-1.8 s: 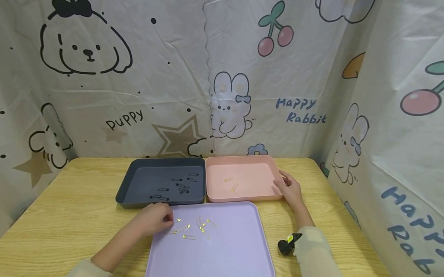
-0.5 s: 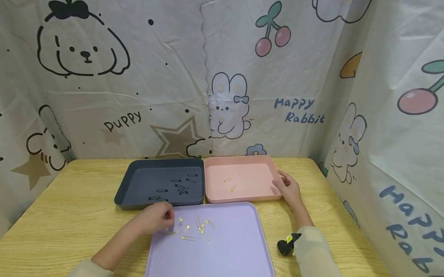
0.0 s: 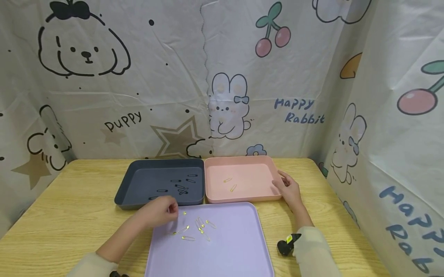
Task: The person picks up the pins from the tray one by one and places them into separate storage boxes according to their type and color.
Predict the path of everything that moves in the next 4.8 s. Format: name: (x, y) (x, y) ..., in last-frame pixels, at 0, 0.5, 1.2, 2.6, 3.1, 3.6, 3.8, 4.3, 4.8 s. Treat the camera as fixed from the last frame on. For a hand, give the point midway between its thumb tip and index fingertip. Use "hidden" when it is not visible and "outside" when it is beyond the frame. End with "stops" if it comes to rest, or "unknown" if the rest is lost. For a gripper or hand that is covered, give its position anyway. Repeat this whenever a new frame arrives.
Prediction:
gold safety pin: (182, 214) (189, 205) (198, 193) (209, 174) (214, 170) (218, 171) (219, 173) (217, 176) (216, 176)
left hand: (176, 212) (182, 205) (192, 193) (203, 175) (208, 172) (212, 173) (214, 175) (212, 178) (211, 178)

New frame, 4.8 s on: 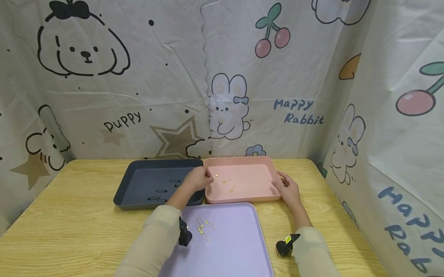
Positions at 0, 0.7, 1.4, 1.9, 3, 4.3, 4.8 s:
gold safety pin: (172, 234) (172, 234) (172, 234) (172, 234) (172, 234) (173, 231) (178, 216)
left hand: (210, 179) (211, 178) (212, 178) (205, 184) (177, 217) (171, 227) (178, 214)

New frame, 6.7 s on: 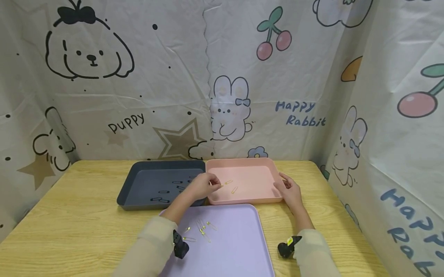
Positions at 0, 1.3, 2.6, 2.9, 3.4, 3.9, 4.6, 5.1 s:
gold safety pin: (221, 186) (221, 191) (218, 195) stops
left hand: (220, 186) (221, 187) (198, 196) (187, 205) (179, 228) (178, 232) (182, 230) (181, 230)

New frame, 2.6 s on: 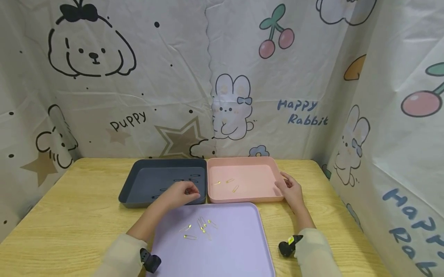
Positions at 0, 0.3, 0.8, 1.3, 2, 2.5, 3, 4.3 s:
gold safety pin: (188, 228) (188, 228) (188, 228) (188, 228) (188, 228) (189, 228) (196, 201) (212, 163)
left hand: (199, 194) (189, 204) (180, 226) (179, 230) (183, 228) (182, 228) (189, 202) (208, 165)

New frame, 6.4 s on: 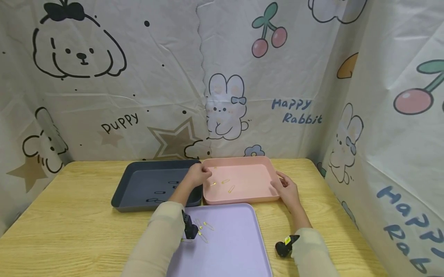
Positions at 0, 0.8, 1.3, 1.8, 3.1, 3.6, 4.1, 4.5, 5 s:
gold safety pin: (214, 168) (213, 168) (211, 174) (211, 177) stops
gold safety pin: (185, 240) (185, 240) (185, 240) (185, 240) (185, 240) (186, 241) (187, 242) (188, 242) (194, 230)
left hand: (207, 174) (206, 173) (207, 172) (208, 174) (196, 206) (189, 233) (188, 239) (186, 239) (189, 229)

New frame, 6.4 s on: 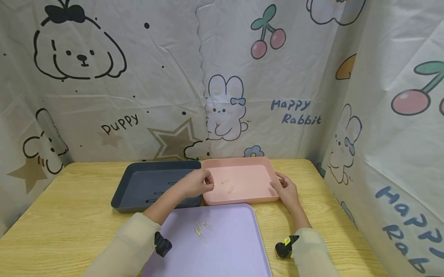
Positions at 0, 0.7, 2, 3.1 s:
gold safety pin: (214, 185) (220, 174) (223, 171) (220, 176)
left hand: (211, 185) (216, 174) (219, 170) (217, 174)

